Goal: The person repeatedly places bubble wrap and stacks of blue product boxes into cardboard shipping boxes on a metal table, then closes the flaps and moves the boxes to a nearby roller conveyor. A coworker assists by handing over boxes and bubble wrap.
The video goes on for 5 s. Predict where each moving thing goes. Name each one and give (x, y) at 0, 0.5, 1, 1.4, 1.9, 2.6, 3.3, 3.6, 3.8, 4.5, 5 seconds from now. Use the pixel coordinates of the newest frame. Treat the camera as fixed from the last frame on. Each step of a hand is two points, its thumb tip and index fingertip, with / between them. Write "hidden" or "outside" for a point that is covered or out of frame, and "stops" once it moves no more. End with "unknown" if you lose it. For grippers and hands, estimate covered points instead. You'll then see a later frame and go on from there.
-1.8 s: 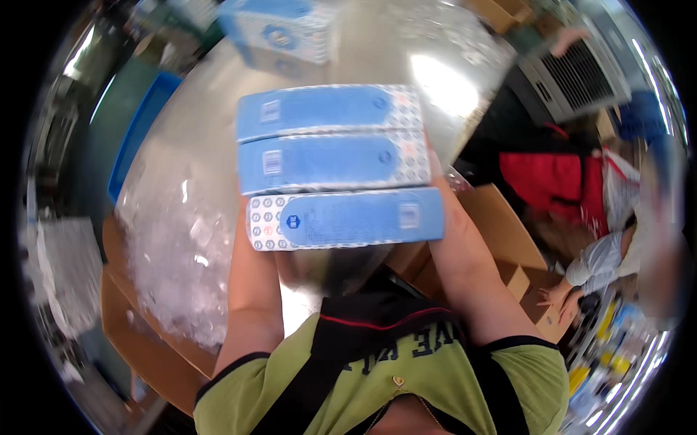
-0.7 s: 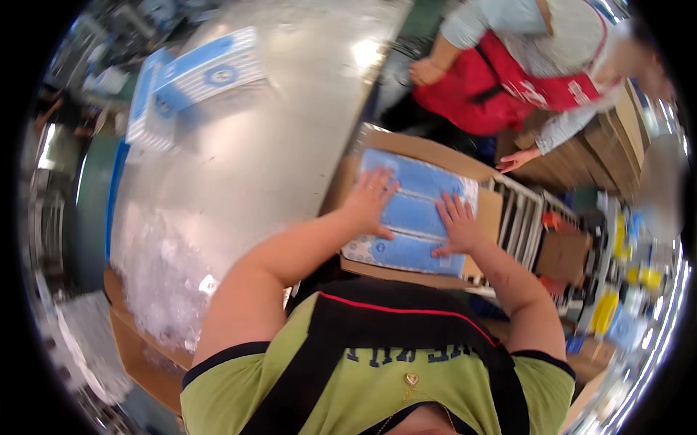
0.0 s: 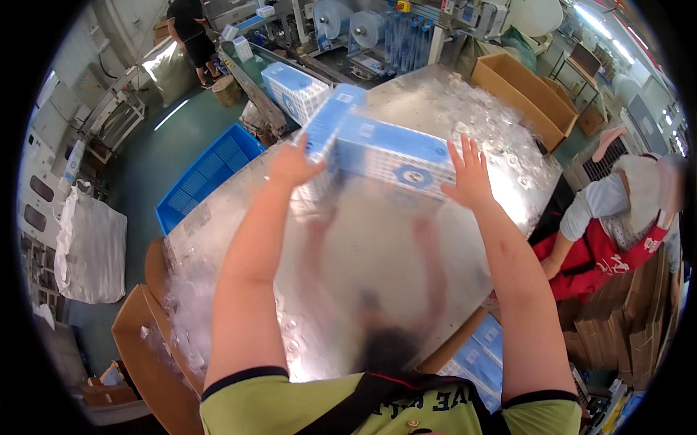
stack of three blue product boxes: (365, 147) (339, 142) (373, 289) (414, 310) (547, 402) (519, 385) (541, 403) (541, 403) (541, 403) hidden hidden
brown cardboard shipping box: (468, 348) (468, 348) (468, 348) (468, 348) (468, 348) (468, 348) (487, 378) (497, 383) (503, 386) (544, 414) (575, 429)
left hand: (327, 167)/(301, 134) (342, 147)/(305, 140) (433, 374)/(429, 356) (324, 245)/(343, 240) (482, 328)/(484, 334) (457, 371)/(482, 331) (482, 325)/(470, 306) (479, 414)/(498, 381) (488, 380)/(502, 342) (524, 398)/(521, 380) (557, 412)/(556, 397)
right hand: (444, 186)/(453, 146) (388, 152)/(429, 141) (453, 274)/(445, 222) (494, 246)/(472, 238) (598, 391)/(592, 378) (480, 393)/(513, 363) (531, 421)/(543, 411) (507, 402)/(511, 394) (550, 380)/(569, 368) (528, 413)/(538, 405) (562, 424)/(567, 419)

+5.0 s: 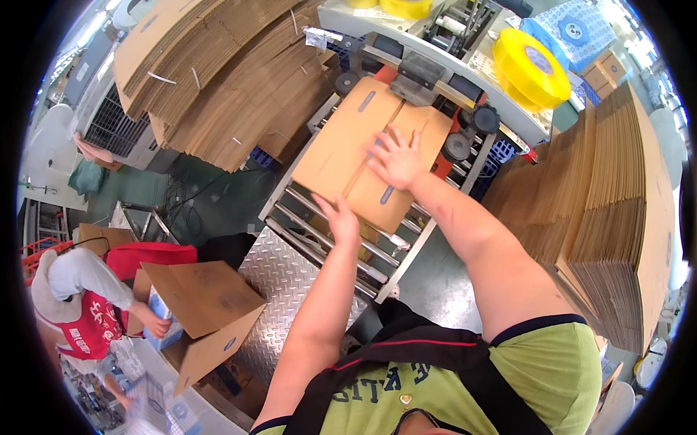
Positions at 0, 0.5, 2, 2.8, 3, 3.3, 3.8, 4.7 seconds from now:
brown cardboard shipping box: (370, 152) (413, 139) hidden hidden hidden hidden hidden hidden
brown cardboard shipping box: hidden (651, 239) outside (268, 381) (246, 417) (269, 357) (256, 362) (262, 338)
left hand: (340, 195)/(319, 195) (318, 339)/(310, 331) (228, 433)/(223, 429) (281, 377)/(231, 371) (237, 395)/(218, 390) (240, 380)/(260, 367) (249, 385)/(240, 376) outside
right hand: (373, 163)/(369, 147) (458, 250)/(454, 245) (310, 418)/(300, 419) (285, 349)/(249, 343) (269, 353)/(235, 333) (338, 276)/(338, 268) (302, 347)/(266, 331) (287, 340)/(268, 308)

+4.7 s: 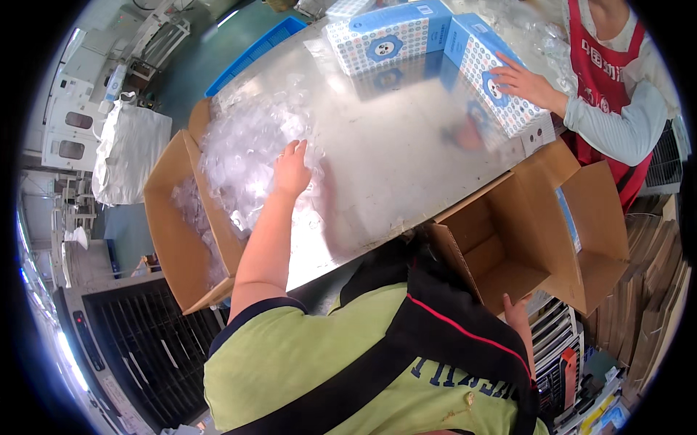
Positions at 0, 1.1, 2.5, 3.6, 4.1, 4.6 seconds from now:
brown cardboard shipping box: (495, 245) (494, 243) (497, 251) (495, 251) (508, 215) (508, 215)
small clear plastic pieces: hidden (295, 145) (498, 244) hidden hidden hidden
stack of three blue product boxes: hidden hidden hidden (446, 46) (446, 46) (392, 95)
left hand: (304, 169)/(305, 142) (293, 150)/(296, 138) (499, 244)/(505, 236) (373, 186)/(368, 157) (340, 155)/(335, 128) (411, 137)/(433, 98)
right hand: (504, 297)/(532, 292) (506, 296)/(532, 292) (501, 293)/(527, 293) (506, 298)/(531, 293) (508, 175)/(524, 139) (459, 123)/(452, 73)

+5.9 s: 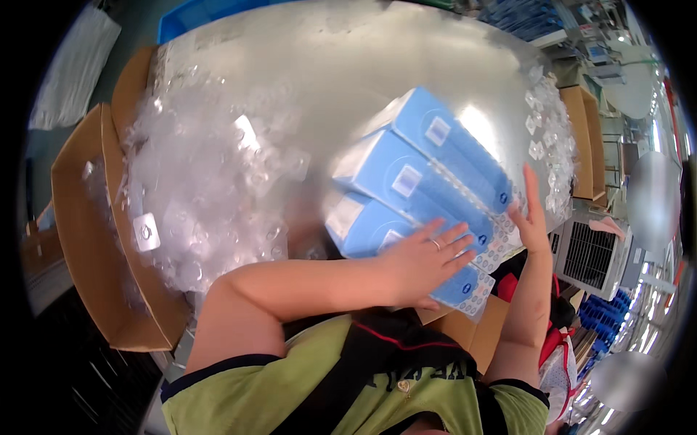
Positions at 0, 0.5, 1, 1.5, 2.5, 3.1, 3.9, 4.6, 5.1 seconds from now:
stack of three blue product boxes: (419, 196) (486, 253) (471, 395) (458, 349) (445, 332) stops
stack of three blue product boxes: hidden hidden hidden hidden (487, 125) (481, 107) (407, 231) (428, 213) (466, 254)
left hand: (442, 277)/(467, 235) (426, 135)/(441, 127) (468, 330)/(467, 334) (414, 345)/(456, 318) (275, 252)/(272, 226) (501, 130)/(498, 91) (362, 296)/(366, 285) (434, 312)/(467, 272) (433, 164)/(453, 165)
right hand: (513, 211)/(524, 173) (533, 263)/(532, 244) (485, 412)/(488, 399) (427, 367)/(463, 342) (438, 318)/(443, 307) (493, 174)/(530, 155) (457, 230)/(475, 171) (521, 227)/(513, 217) (539, 282)/(535, 265)

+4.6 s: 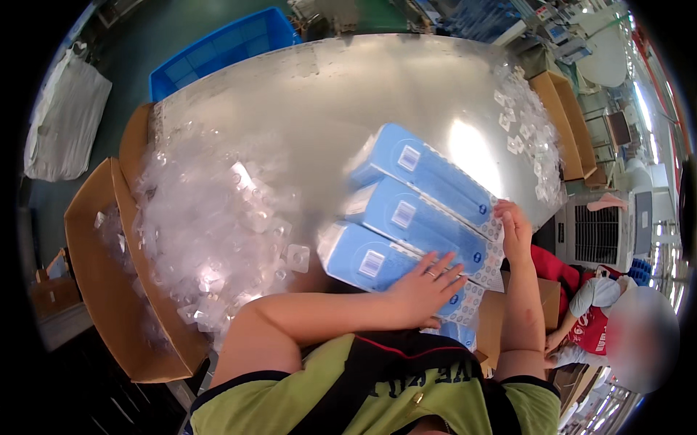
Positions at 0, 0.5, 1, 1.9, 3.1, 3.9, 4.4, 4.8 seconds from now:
brown cardboard shipping box: (479, 326) (479, 326) (479, 326) (453, 351) (469, 380) (491, 432) outside outside
stack of three blue product boxes: (414, 223) (455, 252) (462, 348) (442, 335) hidden hidden hidden hidden
left hand: (434, 312)/(458, 269) (402, 176)/(423, 173) (466, 296)/(463, 299) (443, 312)/(459, 284) (450, 327)/(454, 308) (479, 401)/(483, 388) (392, 330)/(390, 320) (435, 377)/(435, 369)
right hand: (506, 217)/(498, 210) (537, 266)/(527, 249) (510, 378)/(506, 367) (455, 379)/(457, 384) (444, 379)/(457, 373) (478, 417)/(482, 415) outside outside

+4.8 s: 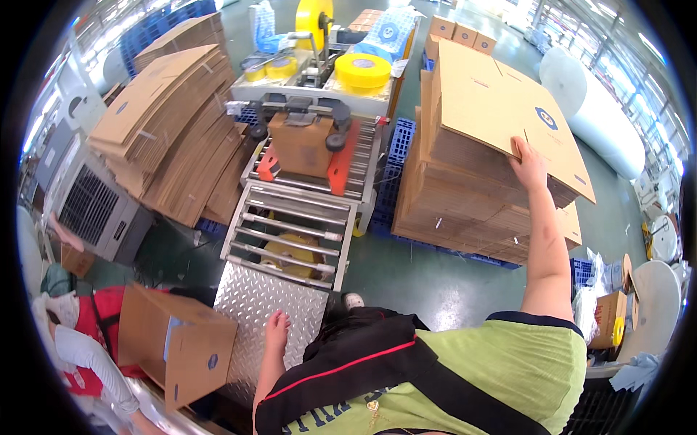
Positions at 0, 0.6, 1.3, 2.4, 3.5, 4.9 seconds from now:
brown cardboard shipping box: (512, 114) (270, 331) (230, 377) (262, 344) (243, 367) (246, 371)
left hand: (284, 317)/(281, 312) (247, 417)/(237, 419) (230, 413)/(219, 408) (233, 401)/(239, 391) outside outside
right hand: (513, 155)/(519, 136) (262, 359)/(249, 356) (256, 369)/(265, 352) (282, 256)/(281, 261) (259, 343)/(237, 319) (257, 340)/(233, 319)

